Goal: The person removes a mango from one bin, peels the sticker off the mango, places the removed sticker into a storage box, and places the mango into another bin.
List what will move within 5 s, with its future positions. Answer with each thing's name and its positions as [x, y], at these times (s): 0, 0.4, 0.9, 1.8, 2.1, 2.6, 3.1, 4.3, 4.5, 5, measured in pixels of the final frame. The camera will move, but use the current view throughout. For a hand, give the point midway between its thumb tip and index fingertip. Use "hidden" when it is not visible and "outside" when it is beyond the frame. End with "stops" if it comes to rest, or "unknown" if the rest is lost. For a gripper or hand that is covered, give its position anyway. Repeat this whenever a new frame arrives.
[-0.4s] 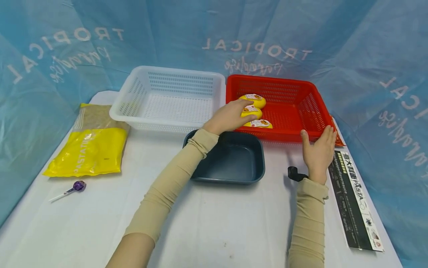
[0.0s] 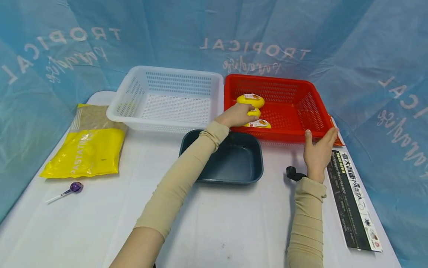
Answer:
yellow mango: [257, 125] [257, 125] [257, 125] [257, 125] [257, 124] [259, 119] [261, 110] [229, 158] [225, 165] [220, 188]
white printed fruit sticker: [259, 124] [259, 124] [259, 124] [261, 124] [262, 123] [263, 115] [262, 105] [231, 157] [226, 164] [222, 189]
left hand: [251, 113] [252, 116] [252, 122] [254, 124] [257, 124] [259, 118] [259, 108] [227, 159] [222, 166] [218, 189]

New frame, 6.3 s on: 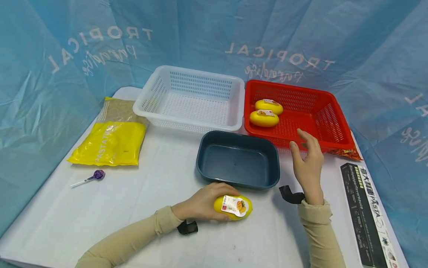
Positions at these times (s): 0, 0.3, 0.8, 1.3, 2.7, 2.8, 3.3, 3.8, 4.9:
white printed fruit sticker: [235, 206] [234, 208] [232, 215] [231, 213] [230, 212] [229, 212] [230, 211] [240, 180] [256, 153]
left hand: [231, 206] [230, 205] [222, 206] stops
right hand: [289, 136] [261, 150] [226, 192] [222, 200] [220, 200] [220, 202] [225, 200] [241, 172] [255, 144]

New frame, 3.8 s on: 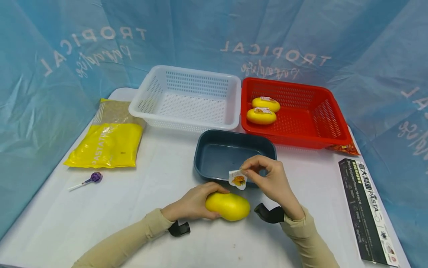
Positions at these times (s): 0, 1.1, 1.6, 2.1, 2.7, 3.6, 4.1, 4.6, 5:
white printed fruit sticker: [238, 179] [254, 151] [251, 153] [242, 157] stops
right hand: [238, 171] [252, 142] [247, 148] [240, 154] [236, 152] [234, 166] [230, 190] [221, 204] [218, 206]

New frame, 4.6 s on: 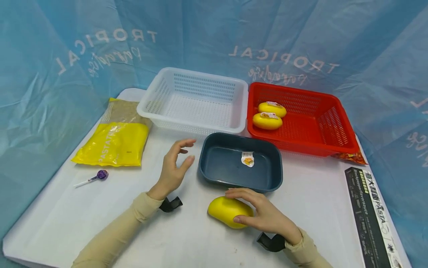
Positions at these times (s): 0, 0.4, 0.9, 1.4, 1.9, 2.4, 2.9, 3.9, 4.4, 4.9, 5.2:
yellow mango: [231, 212] [230, 212] [228, 212] [228, 213] [228, 213] [225, 213] [224, 196] [233, 134] [232, 119] [227, 113] [221, 112]
left hand: [190, 148] [158, 122] [145, 109] [145, 106] [148, 108] stops
right hand: [225, 207] [222, 209] [220, 211] [219, 212] [219, 213] [218, 212] [218, 195] [229, 130] [227, 116] [222, 110] [217, 109]

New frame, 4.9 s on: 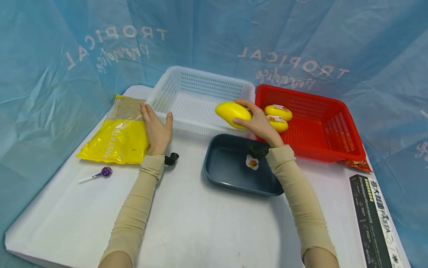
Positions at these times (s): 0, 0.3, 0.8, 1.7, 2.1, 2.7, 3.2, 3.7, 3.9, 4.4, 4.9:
yellow mango: [234, 115] [229, 114] [223, 114] [227, 124] [225, 125] [221, 123] stops
right hand: [230, 111] [224, 110] [218, 112] [217, 120] [217, 120] [218, 120] [223, 126] [254, 137] [260, 139] [286, 133] [307, 130]

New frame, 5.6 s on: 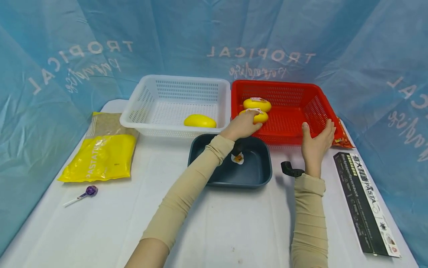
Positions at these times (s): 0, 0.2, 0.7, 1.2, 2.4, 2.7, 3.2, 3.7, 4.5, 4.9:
yellow mango: [253, 117] [253, 117] [253, 117] [253, 117] [257, 119] [259, 120] [262, 116] [263, 108] [266, 112] [262, 119]
left hand: [256, 119] [257, 116] [256, 103] [259, 100] [255, 115] [257, 117] [259, 113] [259, 106] [259, 110] [255, 118]

